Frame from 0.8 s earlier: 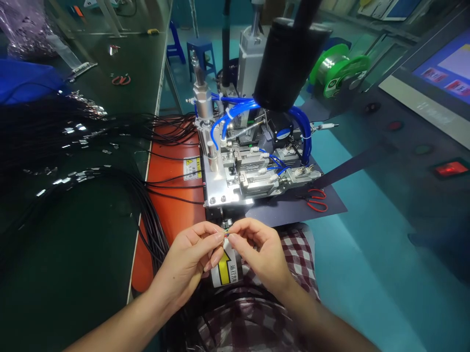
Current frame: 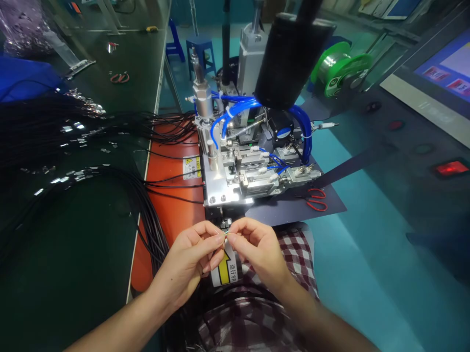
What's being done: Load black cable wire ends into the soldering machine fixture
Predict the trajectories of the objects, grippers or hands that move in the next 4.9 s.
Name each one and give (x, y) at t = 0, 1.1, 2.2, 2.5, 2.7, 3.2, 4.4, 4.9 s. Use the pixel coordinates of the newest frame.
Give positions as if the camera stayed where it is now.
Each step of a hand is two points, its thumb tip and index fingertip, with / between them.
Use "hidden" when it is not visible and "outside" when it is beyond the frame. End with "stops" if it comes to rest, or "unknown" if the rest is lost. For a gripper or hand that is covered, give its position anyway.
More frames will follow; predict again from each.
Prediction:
black cable with colored wire ends: (224, 236) (230, 240) (225, 240) (226, 239) (230, 238) (234, 239) (235, 238) (229, 231)
left hand: (227, 233)/(222, 243) (232, 242)/(229, 248) (227, 236)/(225, 246) (230, 236)/(223, 245) (233, 238)/(227, 247) (238, 241)/(231, 244) (234, 236)/(232, 242) (226, 235)/(229, 229)
right hand: (227, 235)/(230, 239) (237, 237)/(235, 240) (230, 237)/(230, 241) (231, 235)/(232, 243) (233, 237)/(235, 245) (237, 239)/(240, 248) (241, 242)/(244, 252) (238, 227)/(242, 234)

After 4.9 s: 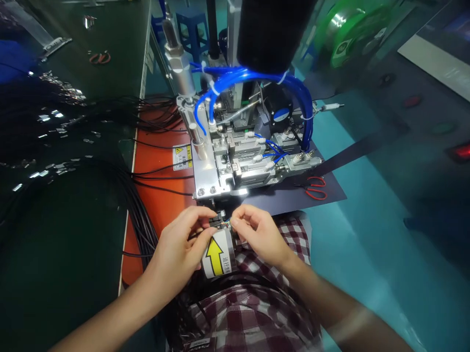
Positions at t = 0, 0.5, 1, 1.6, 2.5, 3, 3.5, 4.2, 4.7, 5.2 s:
black cable with colored wire ends: (220, 225) (221, 213) stops
left hand: (216, 229)/(219, 223) (208, 224)/(221, 216) stops
right hand: (229, 221)/(234, 227) (227, 209)/(230, 217) (226, 209)/(230, 217) (227, 210)/(231, 217) (226, 208)/(230, 217) (226, 209)/(230, 217) (227, 210)/(231, 216) (226, 209)/(231, 217) (229, 211)/(232, 218) (226, 208)/(228, 214)

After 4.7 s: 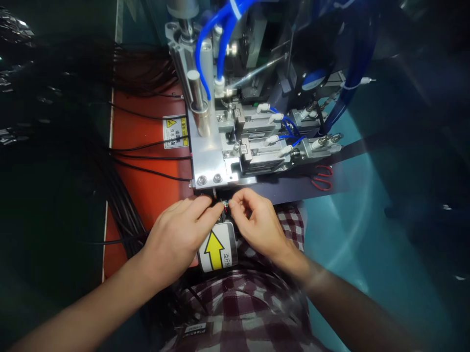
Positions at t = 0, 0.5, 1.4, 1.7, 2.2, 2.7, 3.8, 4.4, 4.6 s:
black cable with colored wire ends: (225, 204) (222, 205) (220, 206) (214, 208) (216, 207) (216, 208) (217, 208) (223, 207) (222, 209)
left hand: (204, 220)/(221, 207) (206, 220)/(220, 208) (195, 223)/(214, 208) (197, 220)/(212, 214) (196, 220)/(212, 213) (184, 225)/(208, 208) (191, 223)/(210, 209) (205, 220)/(221, 207) (196, 227)/(216, 210)
right hand: (232, 202)/(234, 210) (228, 199)/(230, 205) (230, 203)/(231, 211) (222, 205)/(221, 201) (228, 199)/(230, 208) (226, 199)/(229, 206) stops

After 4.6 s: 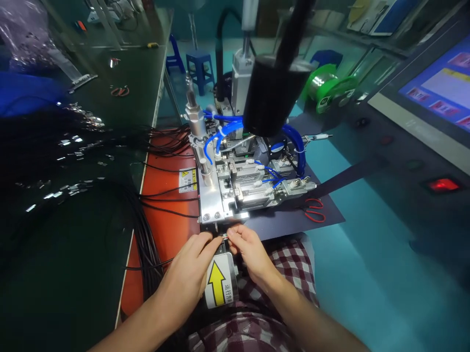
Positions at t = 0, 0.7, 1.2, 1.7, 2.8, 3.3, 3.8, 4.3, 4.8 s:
black cable with colored wire ends: (223, 237) (222, 236) (180, 224) stops
black cable with colored wire ends: hidden hidden hidden hidden (90, 279) (141, 264) (218, 285) (233, 263) (231, 255)
left hand: (204, 255)/(220, 240) (173, 280)/(192, 248) (172, 278)/(190, 248) (164, 272)/(183, 263) (65, 282)/(86, 286) (46, 272)/(57, 259) (209, 302)/(233, 276) (233, 266)/(230, 282) (232, 260)/(234, 272)
right hand: (227, 227)/(230, 237) (231, 225)/(229, 236) (255, 231)/(249, 240) (261, 239)/(257, 245) (219, 285)/(209, 280) (169, 328)/(164, 297) (219, 287)/(222, 278) (247, 255)/(248, 251) (238, 255)/(243, 251)

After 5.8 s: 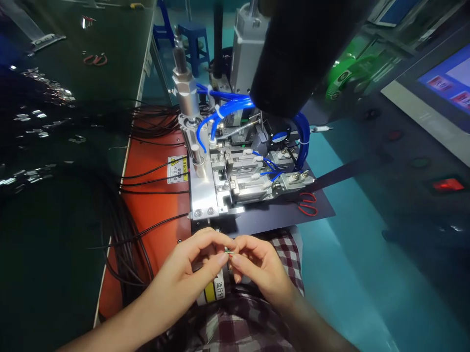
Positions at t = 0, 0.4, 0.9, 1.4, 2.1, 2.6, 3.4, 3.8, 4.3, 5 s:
black cable with colored wire ends: (228, 253) (223, 255) (225, 256) (222, 254) (224, 254) (225, 254) (225, 256) (226, 266) (223, 257) (223, 258)
left hand: (230, 254)/(236, 250) (227, 243)/(222, 253) (230, 251)/(231, 255) (228, 252)/(227, 256) (230, 253)/(224, 260) (230, 253)/(223, 259) (229, 254)/(223, 261) (231, 264)/(222, 270) (228, 254)/(219, 263) (226, 255)/(220, 262)
right hand: (230, 257)/(232, 261) (228, 260)/(230, 266) (228, 258)/(230, 265) (224, 261)/(225, 268) (232, 249)/(234, 254) (232, 252)/(234, 257) (230, 253)/(233, 263) (230, 258)/(232, 264) (231, 254)/(231, 255) (237, 261)/(226, 262)

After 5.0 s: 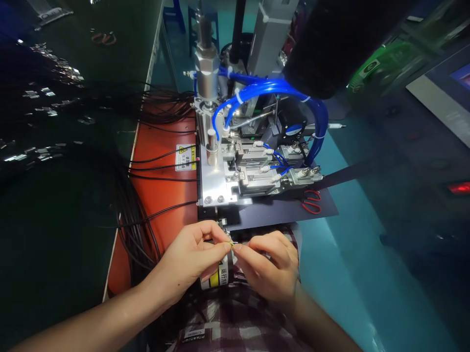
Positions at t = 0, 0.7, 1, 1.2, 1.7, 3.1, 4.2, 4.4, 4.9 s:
right hand: (242, 248)/(233, 248) (243, 242)/(243, 240) (235, 244)/(237, 247) (237, 242)/(239, 248) (235, 244)/(237, 253) (240, 241)/(241, 248) (239, 249)/(238, 250) (243, 243)/(242, 250) (239, 241)/(236, 245)

